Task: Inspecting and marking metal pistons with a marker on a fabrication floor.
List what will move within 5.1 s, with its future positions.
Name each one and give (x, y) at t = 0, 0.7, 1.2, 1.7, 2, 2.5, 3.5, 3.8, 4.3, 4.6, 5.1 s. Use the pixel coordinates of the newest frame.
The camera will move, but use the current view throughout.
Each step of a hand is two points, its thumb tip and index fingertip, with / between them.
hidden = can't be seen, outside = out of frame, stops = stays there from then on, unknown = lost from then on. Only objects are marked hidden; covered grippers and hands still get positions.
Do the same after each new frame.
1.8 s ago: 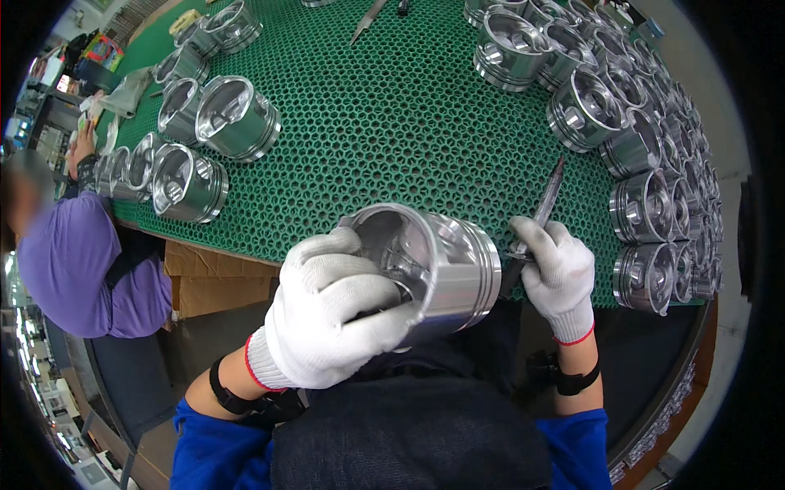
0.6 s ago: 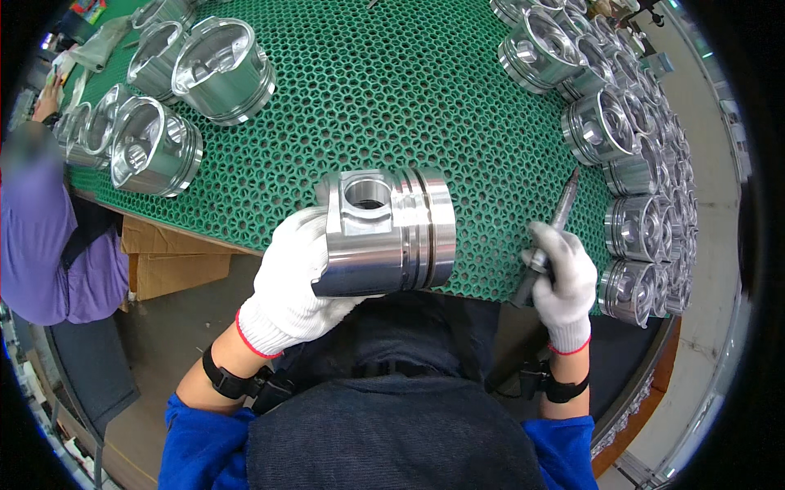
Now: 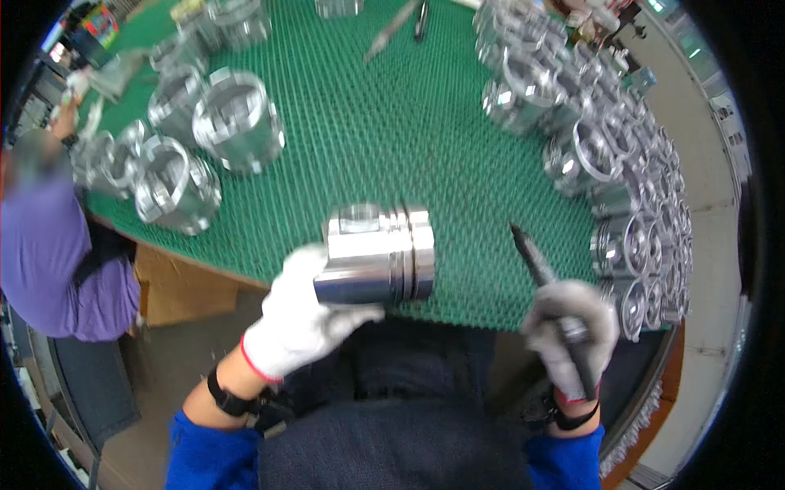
machined aluminium piston: (520, 93) (520, 93) (520, 93) (440, 185) (391, 293) (400, 312) (357, 237) (370, 249) (362, 278) (366, 253) (373, 238)
black and silver marker pen: (554, 306) (524, 277) (522, 286) (527, 284) (541, 280) (541, 283) (514, 208) stops
thin metal deburring tool: (512, 305) (499, 309) (499, 322) (505, 317) (525, 307) (528, 310) hidden hidden (484, 368) (502, 317) (495, 289)
left hand: (372, 315)/(369, 281) (588, 128)/(580, 99) (520, 147)/(562, 97) (451, 223)/(454, 202) (383, 329)/(378, 302) (371, 344)/(397, 315) (363, 238)/(358, 218) (366, 257)/(362, 241) (376, 338)/(349, 309) (395, 322)/(363, 273) (383, 288)/(380, 276)
right hand: (520, 336)/(535, 298) (513, 300)/(509, 281) (513, 312)/(508, 287) (520, 307)/(511, 284) (532, 307)/(522, 276) (537, 308)/(524, 277) (477, 276)/(451, 238) (450, 270)/(425, 238) (459, 306)/(427, 313) (516, 311)/(473, 284) (458, 274)/(437, 244)

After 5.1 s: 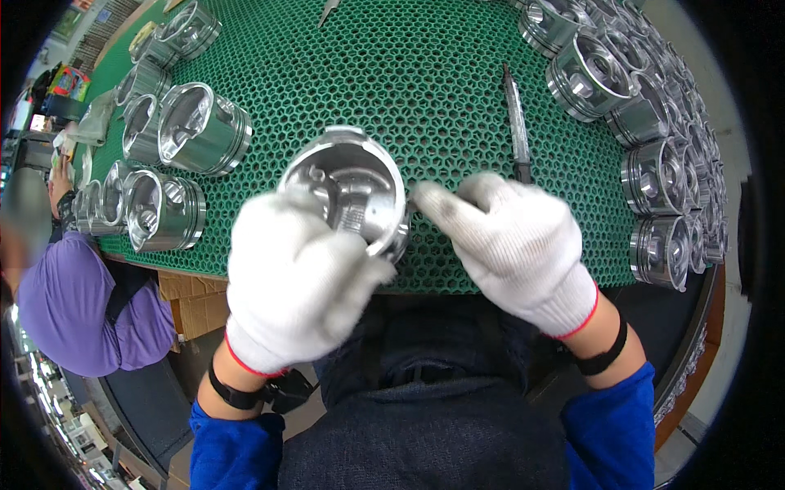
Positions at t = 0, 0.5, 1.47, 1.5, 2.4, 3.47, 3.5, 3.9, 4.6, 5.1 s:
machined aluminium piston: (347, 202) (359, 220) (132, 230) (130, 233) (125, 241) stops
machined aluminium piston: outside outside outside outside outside (377, 230) (381, 233) (402, 261) (414, 262) (428, 301)
black and silver marker pen: (516, 126) (516, 126) (516, 126) (516, 126) (516, 126) (516, 126) (516, 126) (516, 126) (550, 344) (586, 195)
thin metal deburring tool: (512, 236) (503, 209) hidden hidden hidden (580, 232) (579, 231) (578, 225) hidden hidden
left hand: (369, 259)/(357, 247) (359, 378)/(315, 250) (151, 256)/(133, 246) (149, 255)/(131, 244) outside (414, 296)/(384, 225) (425, 303)/(399, 236) (412, 326)/(393, 258) (416, 322)/(399, 262) (465, 360)/(427, 321)
right hand: (463, 223)/(428, 192) (518, 220)/(489, 201) (527, 214)/(506, 194) (526, 216)/(504, 195) (562, 266)/(527, 239) (585, 235)/(551, 208) (586, 233)/(551, 206) (586, 227)/(552, 198) (618, 403)/(572, 389) (570, 240)/(569, 206)

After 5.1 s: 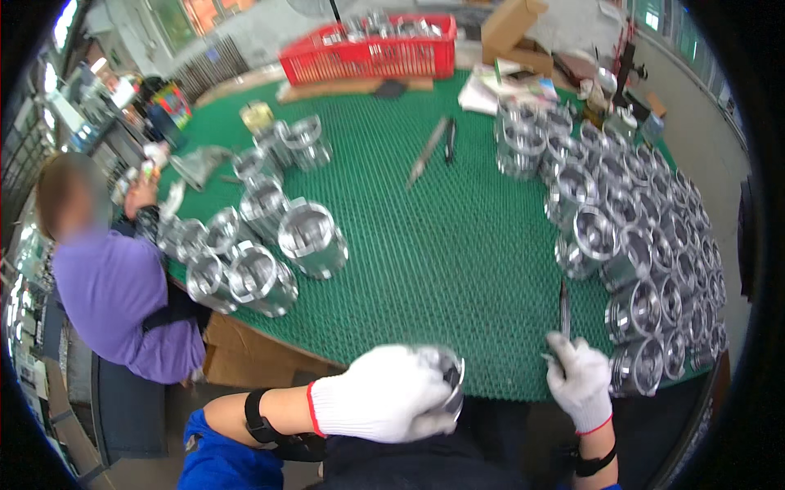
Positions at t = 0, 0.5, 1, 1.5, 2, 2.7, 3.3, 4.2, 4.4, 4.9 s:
machined aluminium piston: (586, 241) (586, 241) (586, 241) (515, 275) (409, 322) (418, 366) (428, 350) hidden hidden hidden
machined aluminium piston: (520, 149) (520, 149) (520, 149) (520, 149) (520, 149) (520, 149) (520, 149) (520, 149) (510, 147) (432, 376)
black and silver marker pen: (564, 328) (557, 329) (567, 342) (567, 333) (562, 325) (581, 360) (553, 341) (549, 342) (549, 344) (556, 335)
thin metal deburring tool: hidden (535, 355) (538, 380) (540, 377) hidden hidden (541, 364) (520, 377) (519, 381) (540, 363)
left hand: (453, 426)/(432, 398) (549, 167)/(543, 142) (513, 271)/(526, 253) (523, 270)/(510, 261) (422, 377)/(409, 334) (411, 416)/(390, 357) (424, 392)/(414, 371) (510, 166)/(520, 135) (511, 181)/(511, 160) (413, 409)/(431, 398)
right hand: (552, 363)/(553, 337) (540, 359)/(541, 334) (544, 374)/(546, 345) (543, 375)/(545, 342) (551, 360)/(546, 335) (585, 399)/(578, 350) (539, 364)/(542, 339) (535, 372)/(530, 351) (537, 375)/(530, 355) (553, 362)/(542, 333)

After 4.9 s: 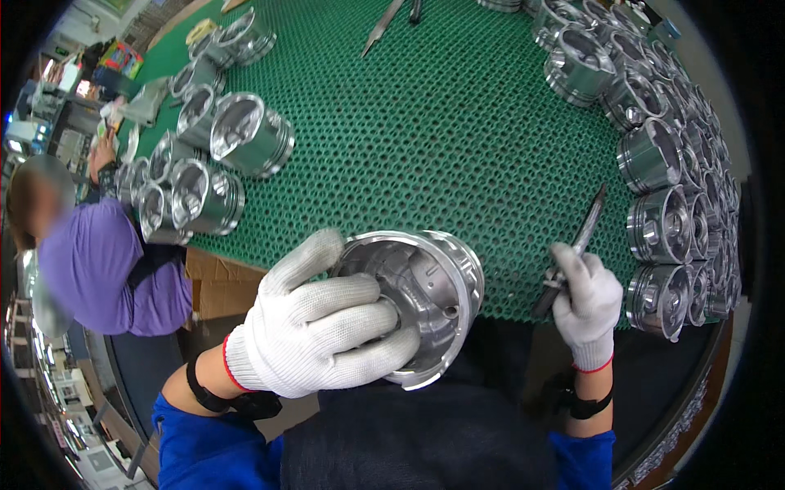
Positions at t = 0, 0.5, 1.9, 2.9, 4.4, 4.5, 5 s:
machined aluminium piston: (407, 306) (380, 270) (394, 265) (346, 236) (353, 232) (356, 234) (339, 237)
black and silver marker pen: (573, 250) (580, 256) (583, 249) (488, 173) (488, 173) (488, 173) (541, 243)
thin metal deburring tool: (552, 283) (563, 285) (567, 288) hidden hidden hidden hidden
left hand: (387, 349)/(405, 339) (376, 328)/(375, 295) (384, 323)/(373, 287) (346, 213)/(338, 201) (381, 302)/(368, 278) (382, 308)/(371, 283) (366, 320)/(333, 242)
right hand: (567, 283)/(556, 244) (574, 288)/(561, 248) (578, 282)/(562, 247) (473, 243)/(426, 213) (470, 257)/(445, 233) (458, 276)/(434, 253) (517, 262)/(506, 227)

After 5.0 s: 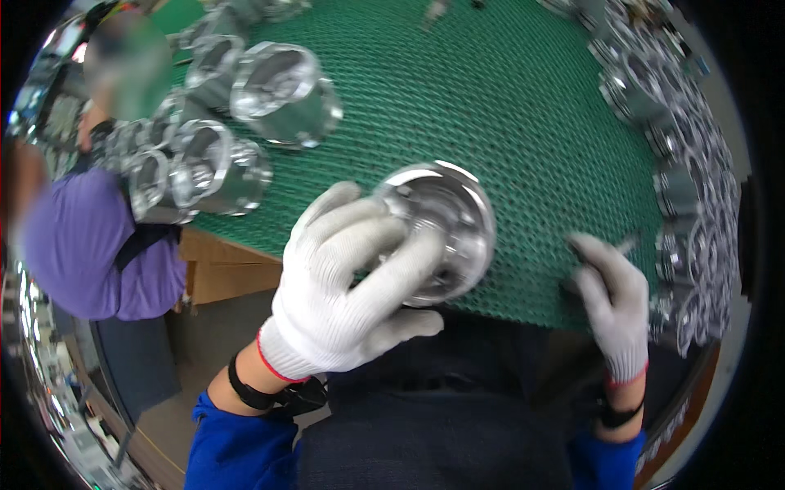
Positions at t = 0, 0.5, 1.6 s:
machined aluminium piston: (429, 233) (444, 227) (653, 322)
black and silver marker pen: (604, 262) (594, 173) (617, 174)
left hand: (443, 331)/(425, 239) (436, 292)/(433, 268) (356, 307)/(361, 290)
right hand: (578, 277)/(573, 240) (586, 216)/(587, 193) (623, 371)/(641, 353)

